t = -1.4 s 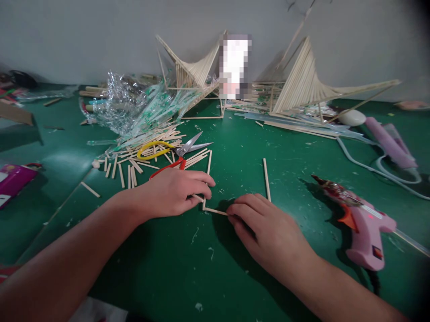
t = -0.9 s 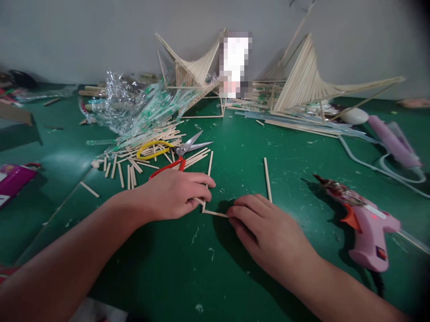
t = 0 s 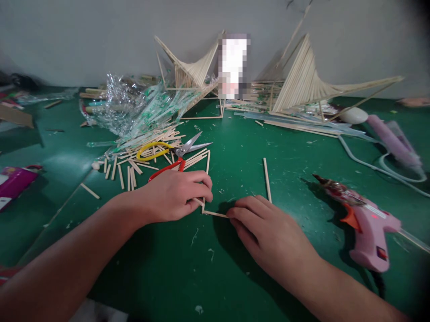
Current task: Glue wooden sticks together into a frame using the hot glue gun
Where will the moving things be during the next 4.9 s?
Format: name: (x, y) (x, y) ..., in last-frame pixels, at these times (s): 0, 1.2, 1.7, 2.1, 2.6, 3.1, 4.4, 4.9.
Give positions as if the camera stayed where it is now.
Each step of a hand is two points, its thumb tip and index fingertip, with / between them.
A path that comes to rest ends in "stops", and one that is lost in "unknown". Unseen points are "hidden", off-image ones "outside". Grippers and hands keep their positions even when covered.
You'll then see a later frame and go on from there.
wooden stick: (227, 216) (229, 214) (241, 219) (241, 219) (241, 219) (241, 219) (244, 220) (258, 230)
wooden stick: (196, 200) (195, 205) (191, 206) (188, 206) (188, 204) (188, 206) (204, 221) (207, 225)
left hand: (195, 196)/(208, 203) (199, 197)/(203, 203) (198, 200)/(204, 206) (199, 199)/(206, 207) (202, 198)/(211, 204) (203, 202)/(210, 207) (225, 215)/(223, 211) (258, 270)/(248, 245)
right hand: (237, 217)/(227, 217) (237, 215)/(228, 217) (268, 197)/(279, 211) (273, 201)/(274, 210) (273, 200)/(277, 210) (269, 200)/(279, 214) (270, 197)/(282, 217) unknown

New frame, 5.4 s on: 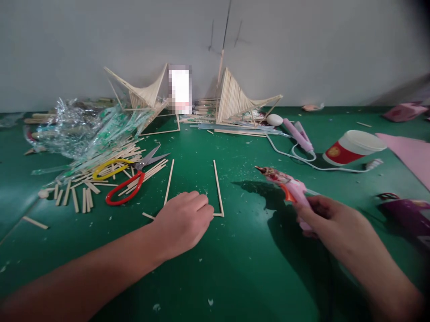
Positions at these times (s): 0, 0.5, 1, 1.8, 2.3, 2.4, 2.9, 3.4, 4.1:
pink hot glue gun with orange trigger: (271, 180) (272, 177) (247, 183) (252, 196) (257, 201) (256, 201) (256, 202) (257, 202) (207, 171)
wooden stick: (215, 215) (217, 215) (217, 214) (217, 214) (217, 215) (216, 214) (216, 214) (216, 215) (189, 212)
wooden stick: (218, 187) (218, 187) (218, 187) (217, 187) (217, 185) (217, 185) (217, 185) (216, 186) (193, 181)
left hand: (210, 214)/(210, 218) (210, 216)/(213, 216) (209, 215)/(213, 216) (210, 213)/(213, 216) (209, 214)/(214, 215) (209, 214)/(214, 215) (209, 213)/(212, 216) (210, 214)/(212, 214) (156, 196)/(169, 191)

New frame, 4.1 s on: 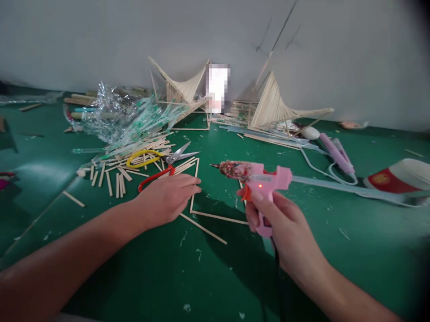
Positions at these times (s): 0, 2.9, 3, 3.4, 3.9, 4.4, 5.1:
pink hot glue gun with orange trigger: (259, 182) (298, 177) (298, 178) (298, 182) stops
wooden stick: (242, 189) (242, 189) (242, 189) (248, 193) (254, 199) (255, 201) (251, 195)
left hand: (191, 195)/(202, 192) (195, 189)/(202, 187) (195, 189)/(204, 188) (199, 187)/(205, 183) (202, 190)/(205, 189) (196, 188)/(205, 190) (197, 194)/(202, 200)
right hand: (256, 189)/(247, 201) (296, 169)/(308, 201) unknown

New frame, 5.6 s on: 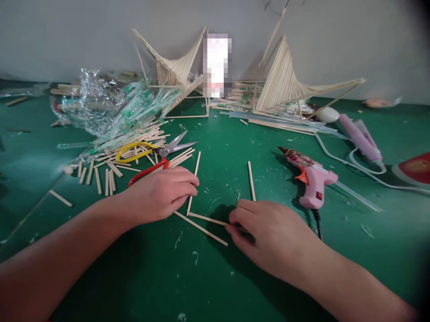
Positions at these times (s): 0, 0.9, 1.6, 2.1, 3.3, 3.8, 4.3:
wooden stick: (194, 182) (193, 181) (190, 190) stops
wooden stick: (222, 223) (220, 229) (220, 240) stops
wooden stick: (253, 194) (256, 200) (255, 207) (254, 210) (253, 206) (256, 211) (256, 207)
left hand: (189, 192)/(197, 198) (186, 194)/(196, 200) (182, 204)/(192, 210) (184, 206)/(193, 210) stops
right hand: (231, 223)/(235, 231) (229, 230)/(231, 240) (228, 239)/(233, 253) (252, 229)/(246, 228) (239, 241)/(225, 243) (265, 242)/(249, 229) (264, 246)/(263, 258)

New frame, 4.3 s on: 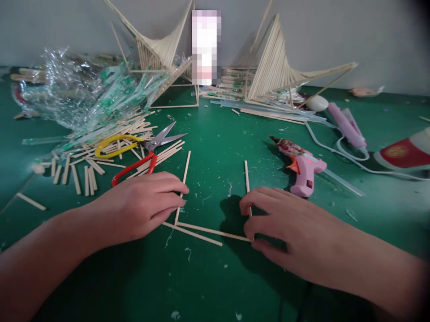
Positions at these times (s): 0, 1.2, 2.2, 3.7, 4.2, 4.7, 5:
wooden stick: (190, 233) (190, 233) (187, 254) (221, 159) (221, 157) stops
left hand: (175, 204)/(185, 208) (160, 209)/(158, 209) (154, 241)/(159, 251) (186, 149)/(192, 146) (185, 153)/(197, 142) (188, 154)/(198, 144) (189, 155)/(196, 143)
right hand: (257, 237)/(256, 249) (252, 224)/(247, 226) (255, 206)/(245, 204) (261, 138)/(259, 142) (245, 160)/(242, 166) (242, 157)/(245, 161) unknown

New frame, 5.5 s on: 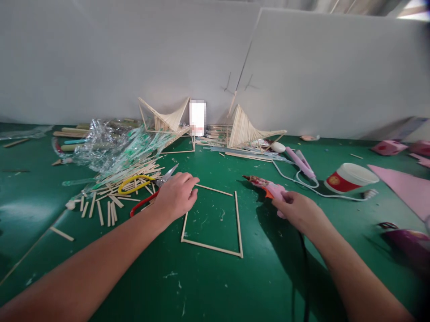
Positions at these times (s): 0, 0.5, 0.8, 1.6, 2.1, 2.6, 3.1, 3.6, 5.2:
pink hot glue gun with orange trigger: (274, 190) (272, 178) (243, 172) (231, 186) (226, 186) (221, 184) (221, 183) (221, 183) (252, 179)
wooden stick: (214, 190) (213, 188) (199, 179) stops
left hand: (195, 188)/(199, 181) (193, 189)/(196, 177) (193, 191)/(196, 176) (190, 192)/(198, 174) stops
right hand: (271, 200)/(277, 204) (263, 178)/(269, 190) (233, 172)/(234, 185) (222, 189)/(223, 202) (219, 187)/(222, 203) (215, 186)/(221, 202) (214, 185)/(222, 203) (214, 185)/(222, 203) (247, 174)/(253, 178)

